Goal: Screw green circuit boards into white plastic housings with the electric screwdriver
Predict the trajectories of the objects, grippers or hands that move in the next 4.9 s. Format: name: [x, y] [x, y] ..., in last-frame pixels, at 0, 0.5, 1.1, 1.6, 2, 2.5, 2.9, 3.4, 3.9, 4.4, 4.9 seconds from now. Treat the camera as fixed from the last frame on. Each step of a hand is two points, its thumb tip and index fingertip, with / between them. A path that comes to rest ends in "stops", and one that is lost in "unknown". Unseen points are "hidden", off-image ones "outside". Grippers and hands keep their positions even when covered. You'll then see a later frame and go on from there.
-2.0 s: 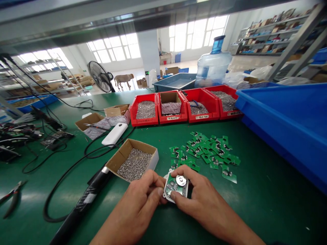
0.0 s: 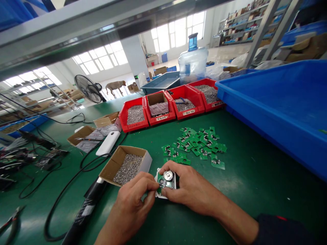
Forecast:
left hand: [152, 187]/[158, 194] [155, 192]/[160, 196] [138, 166]/[139, 170] [133, 159]/[132, 161] [155, 187]/[157, 188] [157, 186]/[158, 191] [155, 185]/[157, 190] [159, 185]/[161, 193] [137, 169]/[139, 170] [134, 158]/[137, 160] [134, 159]/[136, 159]

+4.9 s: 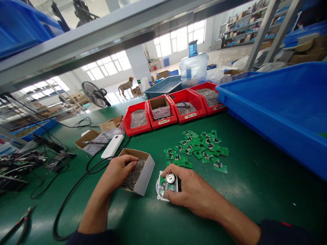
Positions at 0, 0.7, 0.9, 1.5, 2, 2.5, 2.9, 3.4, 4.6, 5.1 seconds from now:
black electric screwdriver: [94, 208] [94, 208] [94, 208] [94, 208] [94, 208] [94, 208] [94, 208] [94, 208] [94, 208] [99, 195]
left hand: [138, 162]/[139, 162] [164, 187]/[163, 194] [165, 186]/[163, 193] [138, 164]/[140, 165] [138, 172]/[141, 173] [143, 166]/[144, 166] [163, 185]/[165, 189] [165, 184]/[168, 192] [142, 193]/[147, 175] [102, 195]/[97, 183]

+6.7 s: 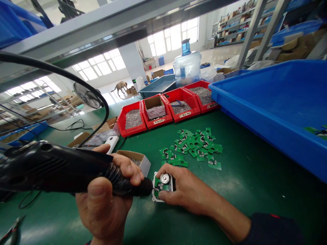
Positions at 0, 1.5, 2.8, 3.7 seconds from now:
black electric screwdriver: [77, 171] [69, 176] hidden hidden
left hand: [97, 180]/[109, 148] [112, 180]/[119, 153] [121, 174]/[126, 149] [123, 169]/[126, 146]

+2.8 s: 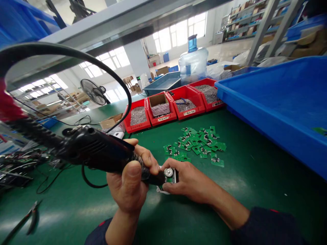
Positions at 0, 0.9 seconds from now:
black electric screwdriver: [111, 155] [107, 149]

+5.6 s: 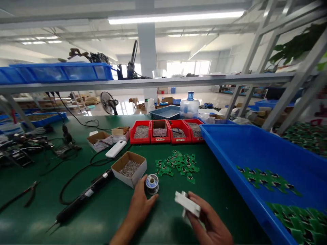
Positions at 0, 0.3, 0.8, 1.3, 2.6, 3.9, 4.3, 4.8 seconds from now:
solder wire spool with blue label: [152, 184] [150, 183] [148, 182] [148, 182] hidden hidden hidden [148, 178]
left hand: [153, 193]/[147, 177] [152, 187]/[150, 174] [154, 187]/[150, 170] [151, 188]/[146, 171] [147, 178]/[146, 181] [149, 185]/[151, 180] [149, 188]/[151, 181] [135, 167]/[136, 166]

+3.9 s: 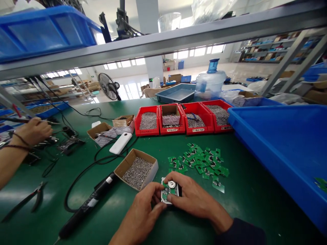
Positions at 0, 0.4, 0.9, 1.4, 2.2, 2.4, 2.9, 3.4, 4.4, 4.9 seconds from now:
left hand: [163, 204]/[166, 194] [164, 207]/[166, 195] [144, 169]/[145, 167] [147, 170]/[148, 172] [147, 171]/[147, 173] [147, 165]/[145, 168] [162, 194]/[163, 195] [163, 191]/[163, 191] [162, 194]/[165, 198] [162, 194]/[166, 199]

